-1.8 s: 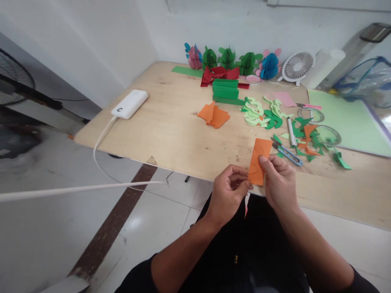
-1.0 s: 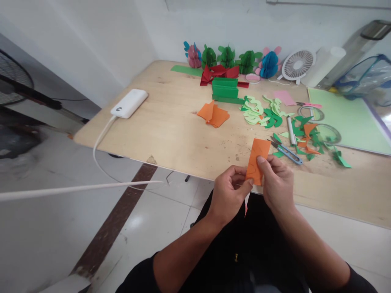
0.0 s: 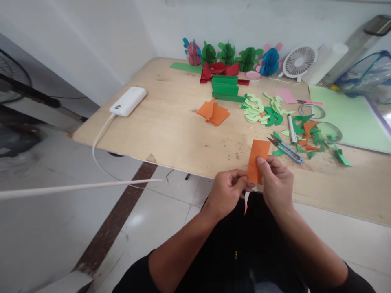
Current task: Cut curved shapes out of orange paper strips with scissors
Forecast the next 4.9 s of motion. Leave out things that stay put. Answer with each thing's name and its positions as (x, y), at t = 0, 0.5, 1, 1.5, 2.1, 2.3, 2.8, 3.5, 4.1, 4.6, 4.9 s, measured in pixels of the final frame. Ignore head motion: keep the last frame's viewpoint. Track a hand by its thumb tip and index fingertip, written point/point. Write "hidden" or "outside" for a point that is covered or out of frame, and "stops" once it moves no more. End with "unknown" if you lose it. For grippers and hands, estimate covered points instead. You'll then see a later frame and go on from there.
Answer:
orange paper strip with drawn outline: (258, 161) (258, 161) (258, 163) (258, 163) (257, 166) (257, 167) (257, 170) (255, 174) (258, 170) stops
left hand: (250, 177)/(255, 181) (252, 178)/(255, 183) (255, 181)/(255, 190) (254, 181)/(256, 193) (253, 180)/(252, 184) (252, 167)/(249, 169) (256, 155)/(255, 158) (255, 153)/(251, 160) (257, 169)/(250, 175) stops
right hand: (259, 159)/(256, 163) (259, 157)/(258, 163) (259, 158)/(258, 165) (258, 159)/(259, 165) (258, 161)/(258, 168) (258, 162)/(256, 168) (256, 165)/(252, 170) (255, 169)/(251, 176) (259, 165)/(258, 174) (256, 165)/(254, 174) (254, 164)/(253, 174)

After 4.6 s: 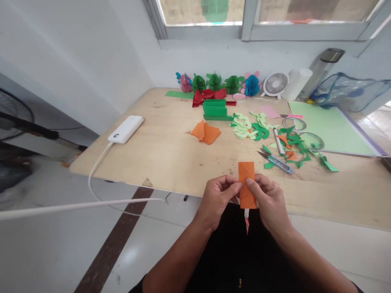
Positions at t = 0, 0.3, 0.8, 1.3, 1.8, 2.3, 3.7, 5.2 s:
orange paper strip with drawn outline: (247, 185) (247, 184) (239, 167) (235, 158) (233, 154) (240, 155) (244, 158) (244, 162)
blue-handled snip scissors: (276, 162) (276, 162) (274, 159) (273, 157) (283, 161) (267, 171) (270, 173) (269, 174)
left hand: (244, 183)/(241, 189) (245, 183)/(241, 190) (237, 168)/(234, 174) (232, 160)/(229, 165) (230, 156)/(228, 162) (239, 158)/(237, 164) (241, 161)/(239, 167) (241, 163)/(237, 168)
right hand: (246, 180)/(246, 189) (245, 179)/(245, 189) (274, 160)/(275, 154) (275, 160)/(276, 159) (280, 159)/(280, 164) (255, 165)/(264, 182) (250, 172)/(263, 186) (249, 174)/(259, 188)

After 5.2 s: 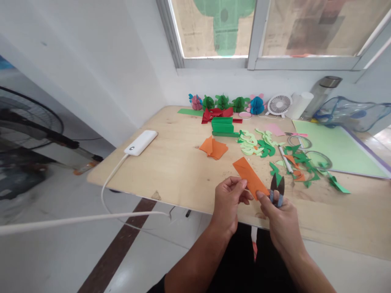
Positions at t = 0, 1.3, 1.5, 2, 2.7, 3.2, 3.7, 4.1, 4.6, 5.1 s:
orange paper strip with drawn outline: (251, 179) (252, 181) (252, 181) (252, 183) (250, 184) (250, 183) (248, 183) (238, 173) stops
blue-handled snip scissors: (277, 193) (278, 196) (278, 196) (279, 198) (277, 199) (277, 198) (275, 196) (270, 203) (255, 209) (253, 207)
left hand: (249, 181)/(245, 186) (241, 177)/(243, 177) (239, 174)/(242, 177) (238, 169)/(240, 179) (237, 173)/(237, 181) (246, 184)/(246, 189) (246, 185)/(245, 192) (236, 177)/(238, 183) stops
right hand: (257, 191)/(267, 207) (259, 194)/(270, 210) (259, 195)/(270, 211) (259, 197)/(269, 213) (258, 198)/(270, 216) (257, 197)/(269, 214) (256, 196)/(263, 210) (277, 193)/(256, 197) (259, 198)/(246, 205) (257, 196)/(245, 203)

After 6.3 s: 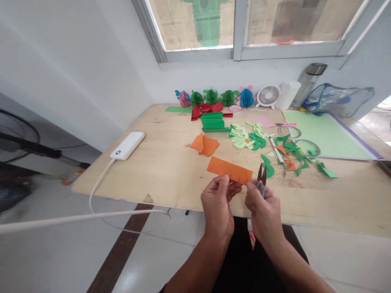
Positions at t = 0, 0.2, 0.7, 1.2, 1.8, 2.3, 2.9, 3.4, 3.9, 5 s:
blue-handled snip scissors: (261, 182) (261, 182) (263, 183) (264, 184) (264, 185) (263, 186) (262, 184) (262, 192) (248, 206) (249, 201)
right hand: (248, 183)/(251, 191) (246, 183)/(253, 195) (246, 183)/(254, 195) (246, 185)/(255, 196) (247, 187)/(257, 198) (246, 186)/(256, 197) (246, 186)/(255, 198) (258, 187)/(249, 188) (251, 195)/(238, 202) (250, 191)/(248, 210)

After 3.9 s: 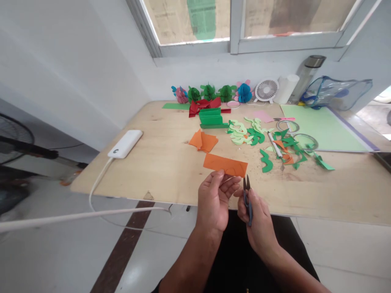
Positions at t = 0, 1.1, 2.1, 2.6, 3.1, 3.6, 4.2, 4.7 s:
blue-handled snip scissors: (247, 199) (248, 195) (248, 192) (249, 191) (249, 190) stops
left hand: (226, 170)/(225, 175) (231, 170)/(228, 177) stops
right hand: (250, 189)/(238, 197) (249, 185)/(247, 203) (251, 185)/(245, 200) (251, 184)/(246, 199) (252, 185)/(249, 204) (253, 185)/(251, 204) (253, 185)/(251, 204) (252, 185)/(244, 198)

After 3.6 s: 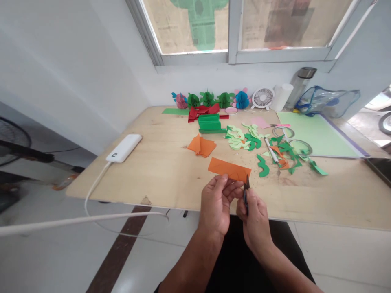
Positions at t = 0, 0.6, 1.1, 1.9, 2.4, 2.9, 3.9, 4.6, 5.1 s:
right hand: (249, 189)/(248, 208) (250, 189)/(247, 208) (249, 189)/(241, 202) (248, 187)/(240, 203) (247, 187)/(245, 204) (247, 188)/(240, 202) stops

